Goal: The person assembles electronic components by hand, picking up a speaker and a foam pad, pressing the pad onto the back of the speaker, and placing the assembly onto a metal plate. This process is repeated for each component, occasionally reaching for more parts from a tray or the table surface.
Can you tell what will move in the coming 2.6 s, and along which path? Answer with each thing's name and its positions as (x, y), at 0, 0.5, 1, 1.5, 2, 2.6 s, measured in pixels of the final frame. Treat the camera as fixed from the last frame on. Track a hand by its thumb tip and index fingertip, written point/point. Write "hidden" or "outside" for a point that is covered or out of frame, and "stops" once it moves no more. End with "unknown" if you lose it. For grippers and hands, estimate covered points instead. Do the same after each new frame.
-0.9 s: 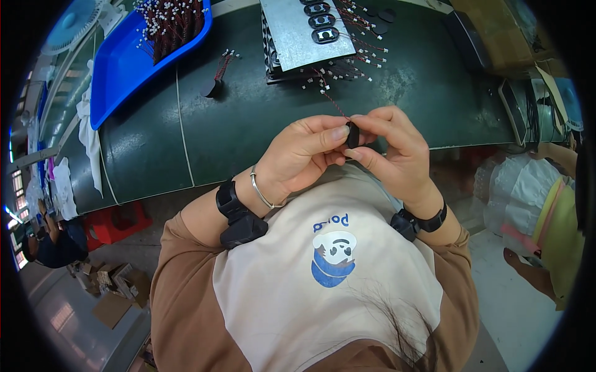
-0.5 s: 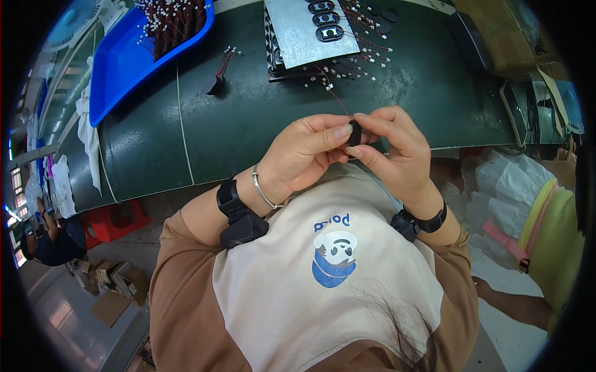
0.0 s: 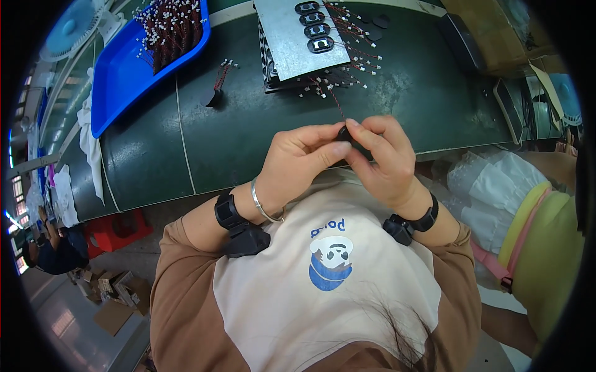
small wired speaker with black foam pad: (345, 136) (332, 140) (286, 135) (209, 98) hidden hidden
small oval black speaker with wires: (306, 7) (306, 7) (306, 7) (306, 7) (306, 7) (321, 17)
left hand: (339, 142)/(347, 130) (325, 147)/(324, 140) (280, 140)/(277, 130) (203, 98)/(201, 94) (297, 16)/(316, 6) (311, 31)/(315, 20)
right hand: (347, 147)/(348, 123) (338, 151)/(342, 132) (353, 142)/(352, 125) (398, 108)/(400, 100) (400, 108)/(400, 101) (398, 112)/(397, 105)

